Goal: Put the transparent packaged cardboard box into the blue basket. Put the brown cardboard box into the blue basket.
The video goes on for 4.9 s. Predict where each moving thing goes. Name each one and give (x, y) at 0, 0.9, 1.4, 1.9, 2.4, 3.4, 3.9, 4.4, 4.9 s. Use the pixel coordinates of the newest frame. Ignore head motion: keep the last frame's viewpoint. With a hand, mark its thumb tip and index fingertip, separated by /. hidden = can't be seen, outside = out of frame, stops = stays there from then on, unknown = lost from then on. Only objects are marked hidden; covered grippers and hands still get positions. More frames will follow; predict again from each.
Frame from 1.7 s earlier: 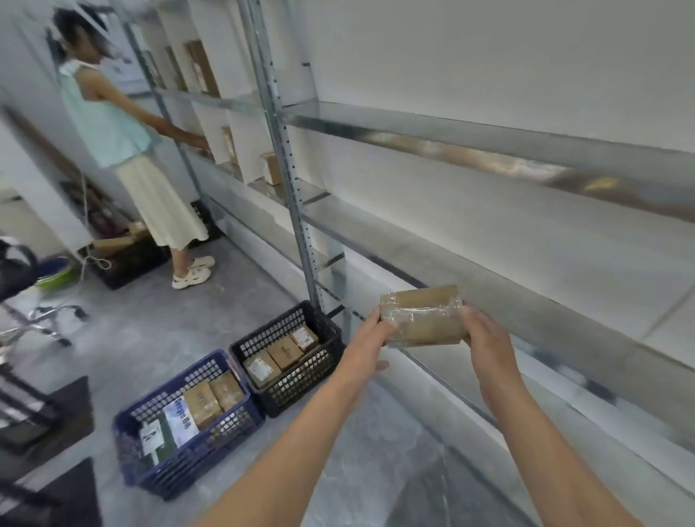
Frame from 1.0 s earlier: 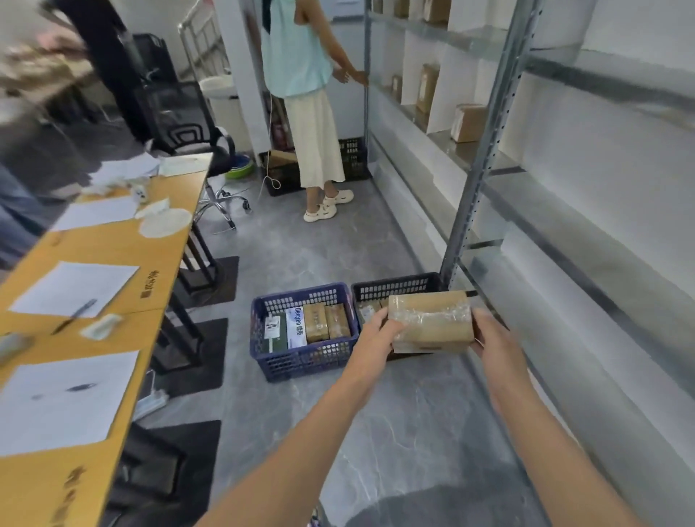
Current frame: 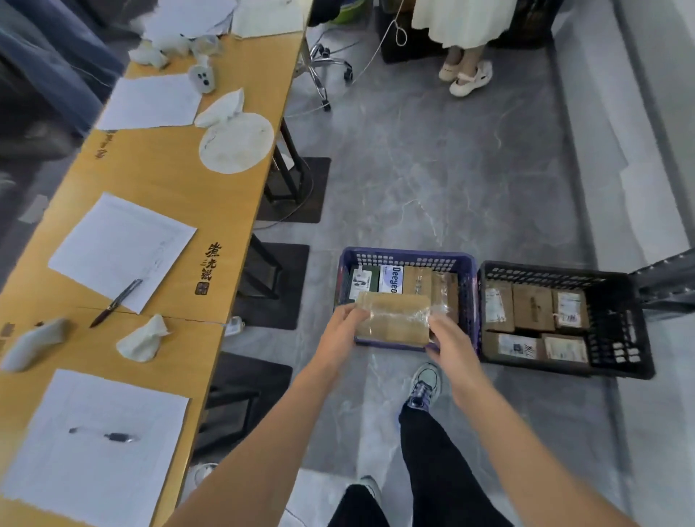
cardboard box wrapped in clear tape: (393, 319) (363, 259) (360, 259) (361, 261) (363, 252) hidden hidden hidden hidden
left hand: (371, 312)/(370, 310) (355, 262)/(356, 266) (364, 267)/(360, 265) (365, 275)/(359, 267) (375, 253)/(368, 251) (590, 128)/(583, 129) outside unknown
right hand: (428, 317)/(426, 309) (376, 271)/(377, 264) (370, 270)/(375, 267) (375, 271)/(383, 268) (406, 256)/(409, 256) outside outside unknown

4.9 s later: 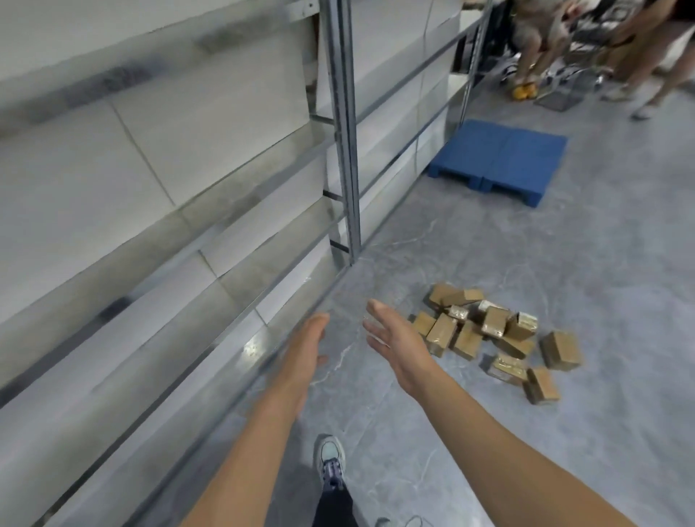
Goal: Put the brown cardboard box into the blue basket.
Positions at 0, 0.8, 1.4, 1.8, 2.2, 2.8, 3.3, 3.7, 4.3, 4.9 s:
small square brown cardboard box: (422, 324) (422, 324) (422, 324) (422, 324) (422, 324) (414, 303) (396, 239) (368, 221) (284, 377) outside
left hand: (324, 312)/(334, 311) (383, 251)/(386, 260) (427, 265)/(424, 276) (421, 295)/(420, 305) (411, 310)/(414, 323) (397, 295)/(406, 298) (376, 238)/(384, 242) (349, 229)/(356, 227) (257, 430)/(257, 400) outside
right hand: (373, 305)/(371, 303) (429, 249)/(429, 258) (462, 254)/(460, 264) (438, 275)/(438, 291) (428, 299)/(431, 311) (419, 277)/(419, 295) (405, 208)/(400, 229) (374, 193)/(368, 209) (278, 316)/(274, 353) outside

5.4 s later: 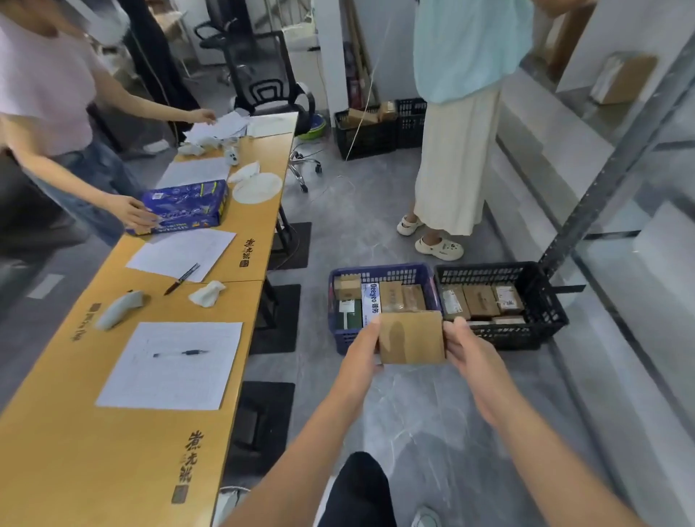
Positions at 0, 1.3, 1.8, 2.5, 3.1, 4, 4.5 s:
small square brown cardboard box: (412, 338) (342, 276) (344, 288) (343, 290) (343, 279) (343, 279) hidden
left hand: (378, 319)/(398, 322) (333, 264)/(338, 280) (343, 288)/(344, 293) (350, 297)/(346, 298) (348, 276)/(344, 280) (421, 172)/(425, 181) (516, 204)/(524, 217)
right hand: (455, 322)/(433, 327) (354, 278)/(348, 278) (353, 288)/(350, 289) (353, 290)/(350, 292) (369, 274)/(368, 278) (452, 185)/(453, 183) (550, 228)/(566, 238)

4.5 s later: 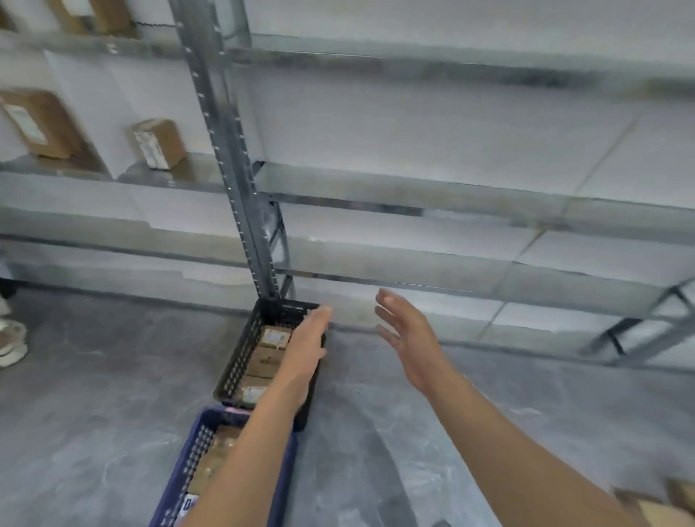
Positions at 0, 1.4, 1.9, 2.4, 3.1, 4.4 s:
left hand: (330, 308)/(332, 305) outside outside outside outside outside
right hand: (381, 299)/(379, 291) outside outside outside outside outside

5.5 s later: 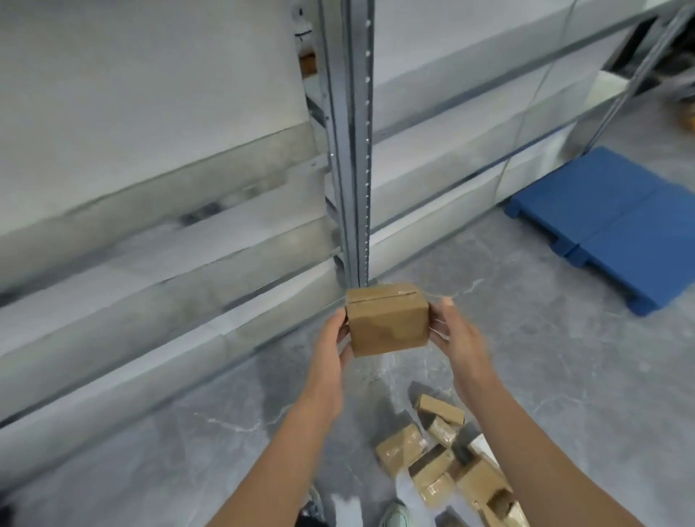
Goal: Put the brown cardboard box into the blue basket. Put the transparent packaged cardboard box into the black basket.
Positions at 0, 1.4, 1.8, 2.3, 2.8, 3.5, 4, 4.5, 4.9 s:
rectangular brown cardboard box: (388, 319) hidden hidden hidden hidden outside outside outside outside

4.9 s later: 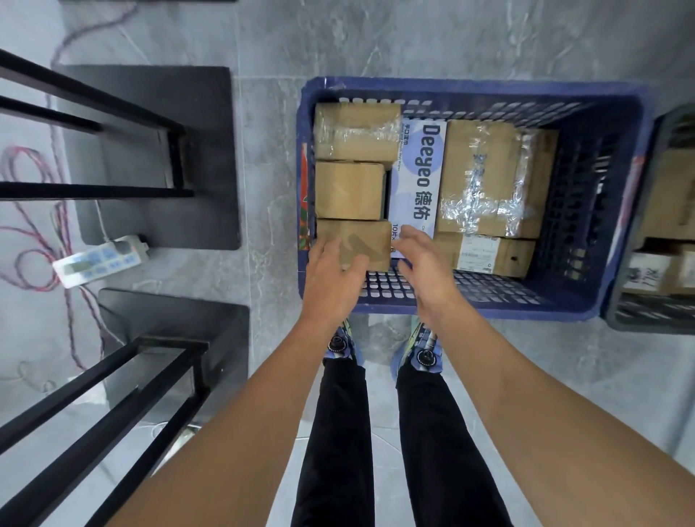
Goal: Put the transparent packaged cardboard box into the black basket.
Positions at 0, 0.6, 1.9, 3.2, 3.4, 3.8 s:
rectangular brown cardboard box: (354, 243) (476, 378) hidden hidden hidden hidden
right hand: (391, 241)/(397, 226) outside unknown

